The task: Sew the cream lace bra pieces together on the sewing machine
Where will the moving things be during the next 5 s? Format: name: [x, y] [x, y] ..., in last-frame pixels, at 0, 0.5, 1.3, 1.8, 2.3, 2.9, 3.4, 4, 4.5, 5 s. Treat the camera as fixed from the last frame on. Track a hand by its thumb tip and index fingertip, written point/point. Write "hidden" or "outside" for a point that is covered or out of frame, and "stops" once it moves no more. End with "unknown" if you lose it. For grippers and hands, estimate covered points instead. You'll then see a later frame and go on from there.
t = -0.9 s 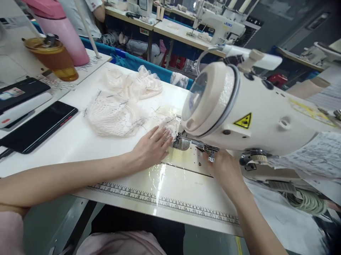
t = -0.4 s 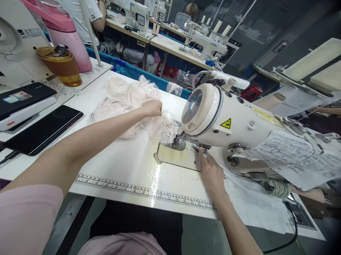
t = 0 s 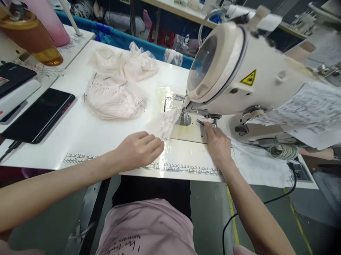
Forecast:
green thread snips: [202, 124] [197, 135] [171, 139] [170, 139] [195, 137] [220, 133] [220, 135] stops
left hand: [156, 142]/[162, 146] [164, 162]/[171, 154] [162, 173]/[169, 162] [162, 173]/[168, 161] [151, 187]/[161, 178] [97, 207]/[102, 203] [108, 222]/[105, 218] [105, 189]/[107, 186] [170, 160]/[173, 156] [162, 113]/[166, 116]
right hand: [211, 133]/[205, 124] [204, 140]/[199, 130] [183, 149]/[174, 139] [182, 148]/[174, 140] [198, 142]/[197, 133] [214, 134]/[217, 126] [213, 135]/[218, 126] [188, 137]/[183, 130] [168, 122]/[171, 128] [173, 123]/[170, 123]

